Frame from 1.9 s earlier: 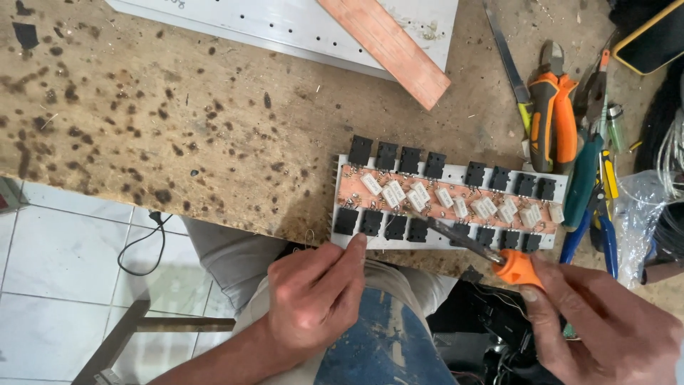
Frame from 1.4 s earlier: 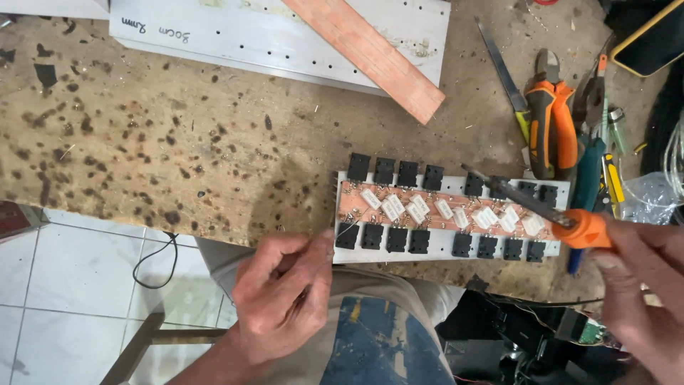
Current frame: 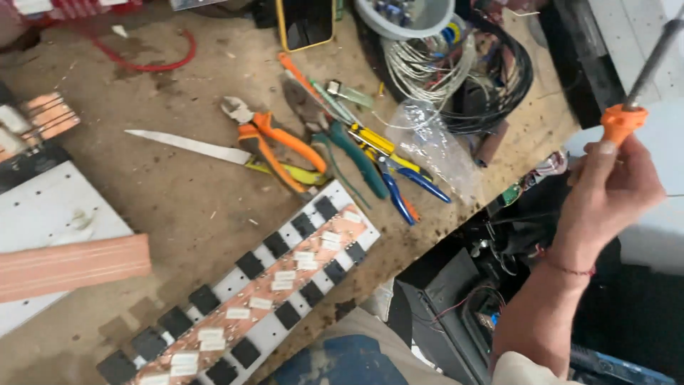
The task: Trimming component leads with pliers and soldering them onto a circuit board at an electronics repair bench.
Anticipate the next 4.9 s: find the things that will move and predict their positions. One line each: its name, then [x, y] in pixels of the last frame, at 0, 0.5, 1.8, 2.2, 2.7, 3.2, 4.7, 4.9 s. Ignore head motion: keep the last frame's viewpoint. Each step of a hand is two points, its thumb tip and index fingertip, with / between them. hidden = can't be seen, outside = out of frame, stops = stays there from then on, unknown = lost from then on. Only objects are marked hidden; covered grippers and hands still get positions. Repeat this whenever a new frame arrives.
orange-handled soldering iron: [623, 120] [524, 107] [508, 167] [508, 167] hidden hidden hidden hidden
yellow and black screwdriver: [363, 134] [363, 134] [363, 134] [395, 113] [365, 141] [122, 300] [102, 303] [102, 301]
right hand: [610, 138]/[596, 130] [517, 104]/[523, 122] [404, 156]/[407, 141] [416, 126]/[409, 114] [360, 130]/[344, 106] [105, 314]/[103, 286] [90, 315]/[90, 300] [92, 310]/[93, 298]

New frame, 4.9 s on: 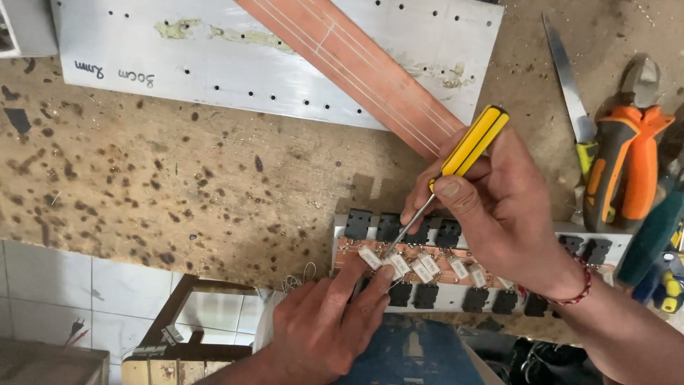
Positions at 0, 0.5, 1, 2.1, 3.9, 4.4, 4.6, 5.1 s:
orange-handled soldering iron: hidden hidden hidden hidden hidden hidden [661, 258] [544, 210]
tangled solder wire: [298, 281] [299, 280] [297, 280] [297, 279] [282, 357] [307, 283] [318, 263] [289, 235]
yellow and black screwdriver: [442, 176] [444, 175] [439, 176] [546, 166] [529, 112] stops
left hand: [388, 303]/[390, 268] [388, 300]/[390, 268] [390, 306]/[389, 273] [387, 308]/[387, 279] [305, 313]/[331, 307] [325, 280]/[346, 290] [345, 263]/[342, 277] [373, 268]/[360, 288]
right hand: [442, 182]/[439, 167] [445, 177]/[444, 160] [439, 177]/[436, 166] [569, 152]/[552, 136] unknown

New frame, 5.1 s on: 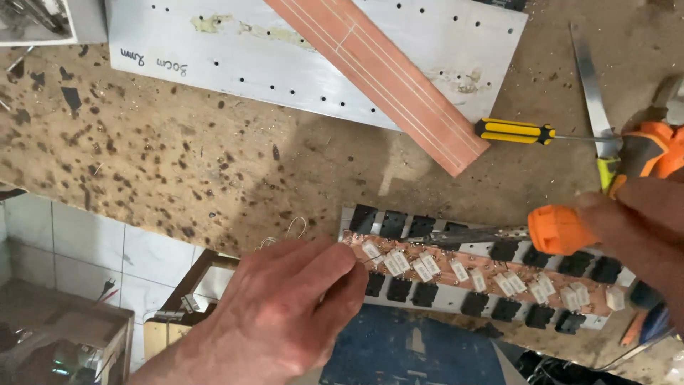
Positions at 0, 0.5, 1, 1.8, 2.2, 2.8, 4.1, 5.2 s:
orange-handled soldering iron: [552, 230] [508, 231] [497, 230] [491, 239] [494, 243] [513, 238] [492, 234] [500, 231]
tangled solder wire: [291, 235] [287, 248] [282, 251] [286, 242] [284, 244] [287, 250] [279, 247] [287, 242]
left hand: [364, 273]/[350, 290] [358, 281]/[343, 302] [351, 284]/[338, 306] [344, 281]/[344, 282] [336, 281]/[347, 283] [341, 287]/[348, 281] [337, 287]/[343, 280] [339, 280]/[345, 279]
right hand: [592, 241]/[597, 218] [573, 236]/[540, 194] [551, 234]/[525, 194] [582, 256]/[506, 221] [637, 243]/[535, 212] [669, 225]/[593, 178] [652, 185]/[566, 145] [673, 198]/[533, 200]

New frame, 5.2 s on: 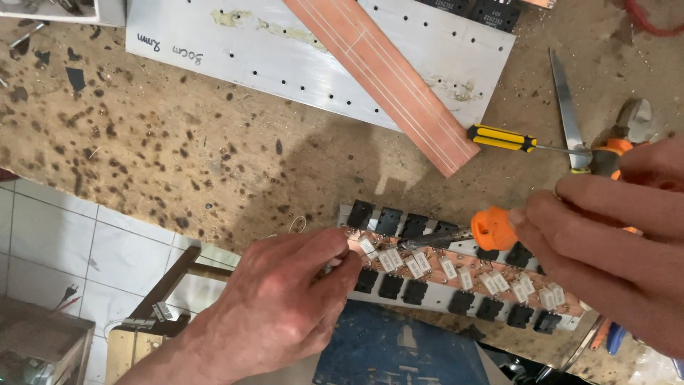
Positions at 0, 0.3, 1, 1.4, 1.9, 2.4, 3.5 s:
orange-handled soldering iron: [491, 229] [490, 229] [488, 229] [485, 227] [504, 225] [491, 227] [511, 225]
tangled solder wire: [296, 227] [297, 227] [299, 226] [305, 219] [303, 222] [306, 221] [322, 258]
left hand: [345, 266]/[351, 264] [343, 267]/[354, 262] [345, 263]/[347, 269] [341, 261]/[346, 269] [344, 261]/[338, 275] [351, 260]/[348, 268] [333, 263]/[343, 272]
right hand: [639, 201]/[522, 198] [639, 196]/[519, 200] [633, 192]/[523, 201] [628, 208]/[519, 214] [655, 189]/[568, 150] [647, 189]/[526, 198] [663, 206]/[546, 197]

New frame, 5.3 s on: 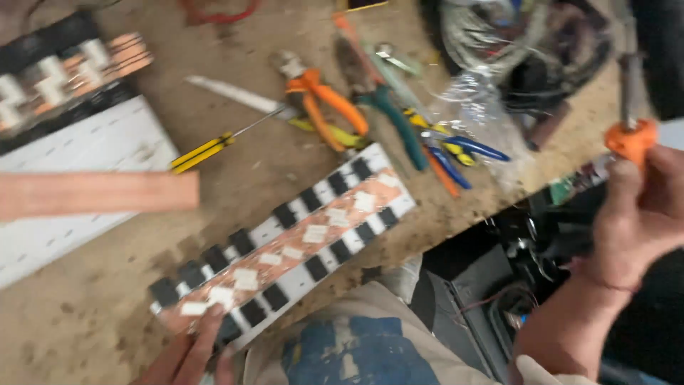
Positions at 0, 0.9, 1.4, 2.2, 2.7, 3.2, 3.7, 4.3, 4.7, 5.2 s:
orange-handled soldering iron: [631, 137] hidden hidden hidden [608, 157] [608, 157] [608, 157] [608, 157] hidden hidden
circuit board with black transistors on an aluminium plate: [286, 251] [286, 251] [286, 251] [286, 251] [286, 251] [292, 249] [302, 247] [300, 254] [306, 251] [327, 252]
white ceramic resistor: hidden hidden hidden hidden hidden hidden [359, 156] [364, 160] [359, 224] [279, 304]
left hand: [222, 344]/[220, 308] [223, 342]/[219, 302] [216, 347]/[216, 304] [50, 320]/[57, 308] outside/[57, 376] [242, 345]/[148, 330] [228, 346]/[147, 318] [229, 345]/[153, 321] [239, 340]/[156, 334] [249, 356]/[168, 349]

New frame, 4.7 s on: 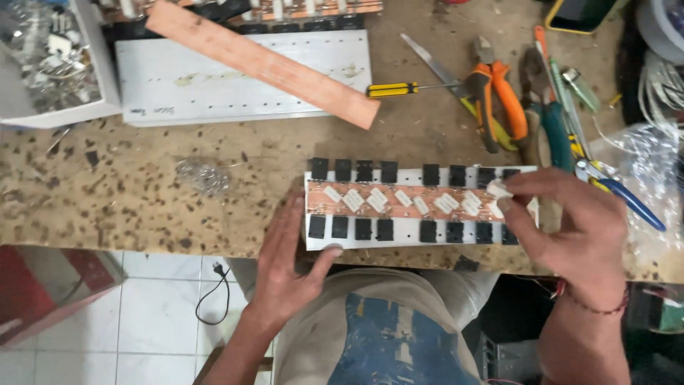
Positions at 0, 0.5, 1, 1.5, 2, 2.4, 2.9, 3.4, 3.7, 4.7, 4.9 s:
circuit board with black transistors on an aluminium plate: [421, 205] [437, 215] stops
white ceramic resistor: [499, 190] [404, 223] [387, 237] [376, 247] [375, 260] [372, 262] [386, 263] [381, 266] [379, 263] [387, 245] [436, 208]
left hand: [340, 248]/[298, 203] [340, 266]/[301, 218] [332, 266]/[314, 233] [364, 255]/[369, 241] [367, 261]/[370, 248] [363, 268]/[362, 247] [376, 275]/[375, 257] [369, 279]/[369, 256] [372, 280]/[370, 242] [326, 256]/[337, 244] [54, 201]/[61, 188]
right hand: [506, 196]/[512, 190] [416, 229]/[408, 215] [397, 238]/[388, 222] [382, 258]/[388, 216] [384, 272]/[389, 228] [383, 277]/[384, 248] [393, 269]/[379, 252] [390, 274]/[380, 255] [389, 274]/[384, 251] [393, 252]/[388, 231] [437, 215]/[437, 204]

